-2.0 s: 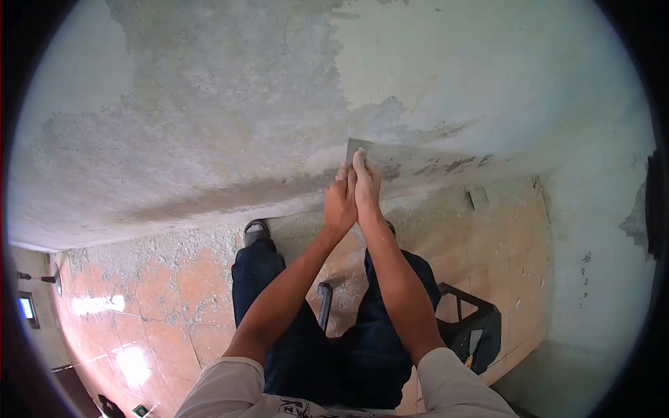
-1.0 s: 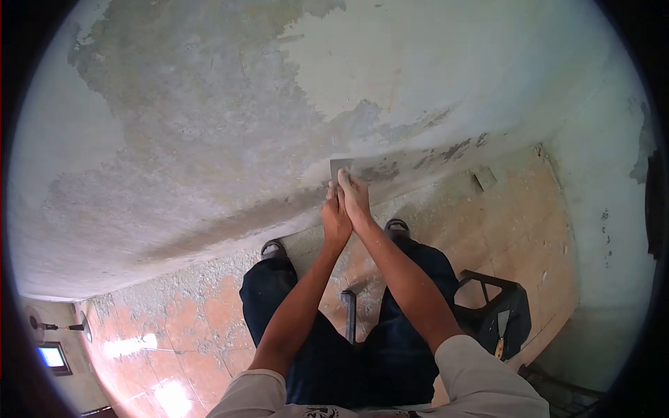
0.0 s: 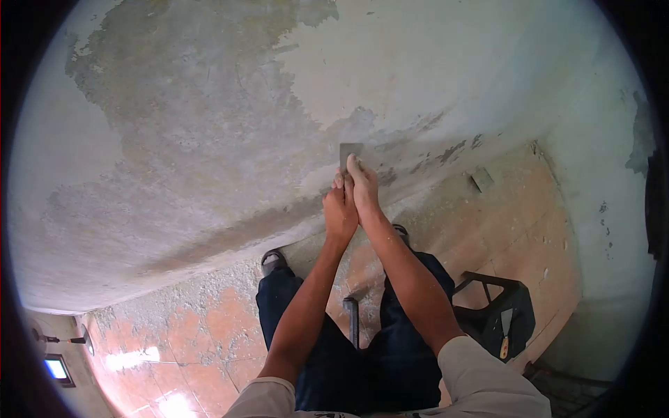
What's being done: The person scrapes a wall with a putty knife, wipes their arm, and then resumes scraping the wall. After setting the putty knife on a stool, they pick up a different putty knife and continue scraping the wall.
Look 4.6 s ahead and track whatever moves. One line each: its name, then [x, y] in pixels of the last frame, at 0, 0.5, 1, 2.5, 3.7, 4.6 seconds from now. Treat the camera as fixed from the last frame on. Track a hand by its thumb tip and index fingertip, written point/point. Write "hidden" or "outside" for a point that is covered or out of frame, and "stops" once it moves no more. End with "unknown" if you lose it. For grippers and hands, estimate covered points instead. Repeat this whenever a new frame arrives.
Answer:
putty knife with yellow wooden handle: [349, 160] [341, 175] [341, 172] [348, 161] [348, 169] [360, 164]
left hand: [351, 183]/[350, 182] [344, 188]/[346, 183] [341, 189]/[343, 188] [345, 179]/[345, 185] [352, 185]/[353, 190] [359, 201]/[357, 194]
right hand: [350, 158]/[348, 177] [343, 167]/[337, 186] [343, 165]/[336, 182] [348, 154]/[341, 173] [351, 160]/[345, 179] [361, 162]/[351, 171]

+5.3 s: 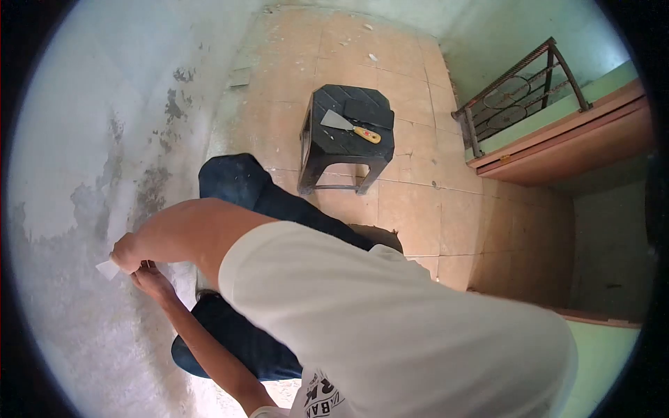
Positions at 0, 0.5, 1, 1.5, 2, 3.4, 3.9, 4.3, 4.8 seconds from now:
putty knife with yellow wooden handle: [115, 265] [118, 302] [156, 193] [110, 207] [114, 208] [112, 211] [144, 196] [111, 190] [112, 214]
left hand: [130, 260]/[130, 249] [135, 289]/[137, 281] [137, 248]/[140, 245] [127, 252]/[126, 250] [135, 269]/[133, 263] [138, 266]/[137, 260] [142, 265]/[140, 260] [150, 262]/[148, 256] [150, 261]/[148, 256]
right hand: [126, 265]/[126, 259] [126, 300]/[125, 296] [150, 196]/[148, 188] [116, 220]/[112, 204] [116, 227]/[114, 205] [120, 223]/[109, 199] [140, 186]/[145, 187] [114, 215]/[112, 194] [117, 233]/[115, 211]

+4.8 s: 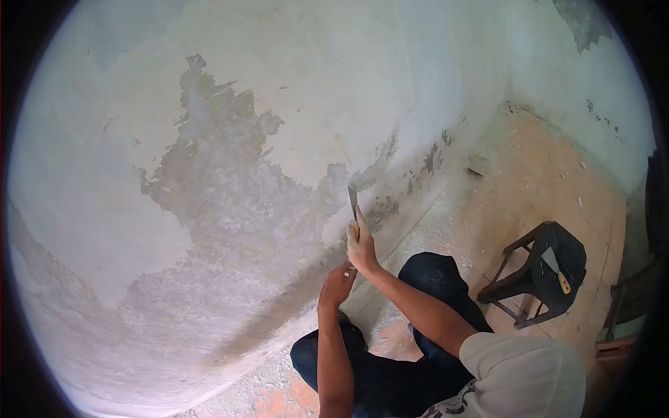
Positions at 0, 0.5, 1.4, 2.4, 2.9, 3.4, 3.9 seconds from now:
putty knife with yellow wooden handle: [354, 210] [369, 194] [359, 205] [360, 208] [371, 190] [361, 207] [360, 204]
right hand: [349, 228]/[358, 210] [364, 213]/[369, 197] [357, 222]/[361, 204] [360, 226]/[364, 204] [365, 207]/[370, 187] [358, 229]/[362, 210] [360, 221]/[364, 201]

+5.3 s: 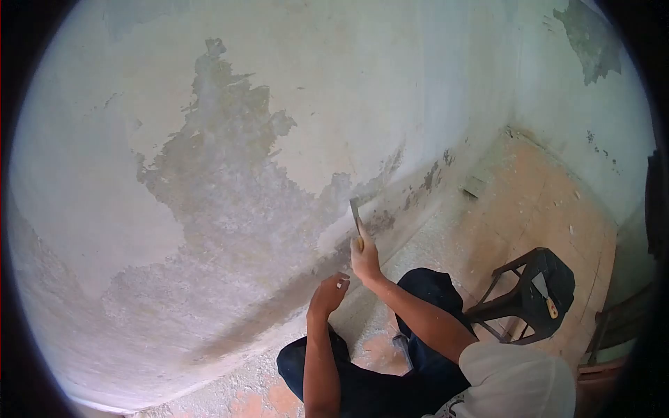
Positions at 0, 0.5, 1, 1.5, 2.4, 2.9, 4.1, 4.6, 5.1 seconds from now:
putty knife with yellow wooden handle: [356, 222] [349, 229] [372, 202] [360, 218] [378, 201] [358, 217] [356, 220] [365, 220] [367, 219]
left hand: [348, 281]/[346, 277] [344, 280]/[343, 275] [343, 279]/[342, 273] [346, 279]/[345, 275] [341, 282]/[340, 277] [346, 278]/[345, 275] [361, 273]/[358, 272] [354, 273]/[352, 270] [350, 281]/[349, 277]
right hand: [354, 238]/[359, 217] [348, 249]/[352, 228] [367, 219]/[374, 200] [355, 232]/[363, 211] [371, 216]/[377, 200] [355, 234]/[362, 210] [354, 233]/[356, 219] [365, 230]/[364, 220] [362, 230]/[367, 216]

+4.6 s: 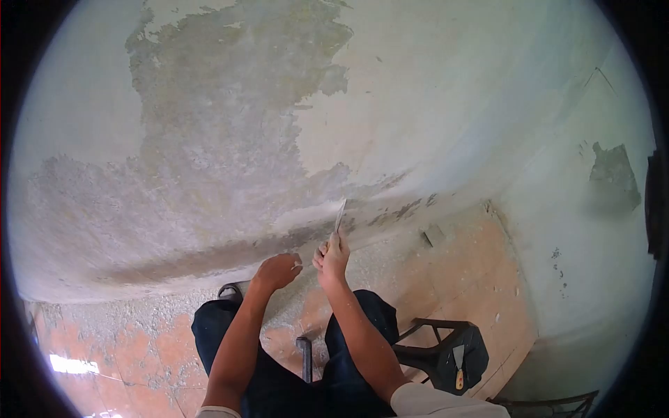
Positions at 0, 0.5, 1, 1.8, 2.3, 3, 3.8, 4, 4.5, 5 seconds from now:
putty knife with yellow wooden handle: [339, 223] [337, 221] [359, 243] [375, 224] [376, 213] [383, 211] [373, 211] [382, 208] [361, 219] [375, 210]
left hand: [299, 268]/[297, 263] [293, 275]/[292, 269] [275, 269]/[275, 261] [286, 267]/[285, 262] [302, 272]/[300, 269] [310, 275]/[307, 269] stops
right hand: [334, 233]/[336, 221] [328, 229]/[338, 216] [367, 230]/[361, 225] [376, 239]/[381, 226] [382, 217]/[384, 209] [388, 215]/[390, 209] [381, 215]/[384, 208] [384, 214]/[387, 208] [371, 219]/[373, 213] [381, 216]/[385, 210]

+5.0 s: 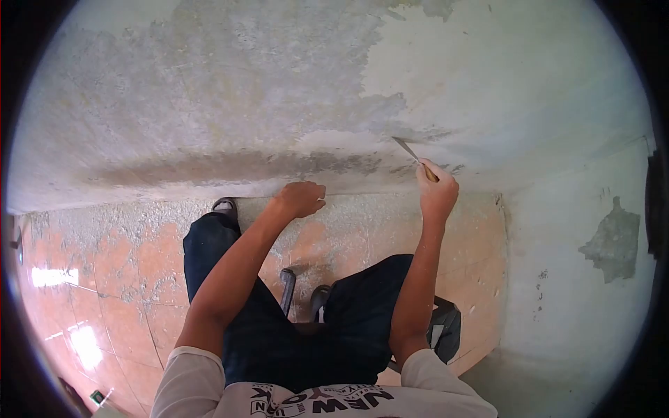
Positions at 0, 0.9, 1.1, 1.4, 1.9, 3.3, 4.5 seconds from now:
putty knife with yellow wooden handle: [416, 158] [424, 153] [399, 157] [392, 157] [423, 155] [384, 150] [387, 152]
right hand: [421, 166]/[426, 161] [429, 160]/[433, 155] [405, 164]/[408, 157] [401, 160]/[405, 154] [428, 162]/[433, 156] [392, 154]/[396, 150] [396, 160]/[399, 156]

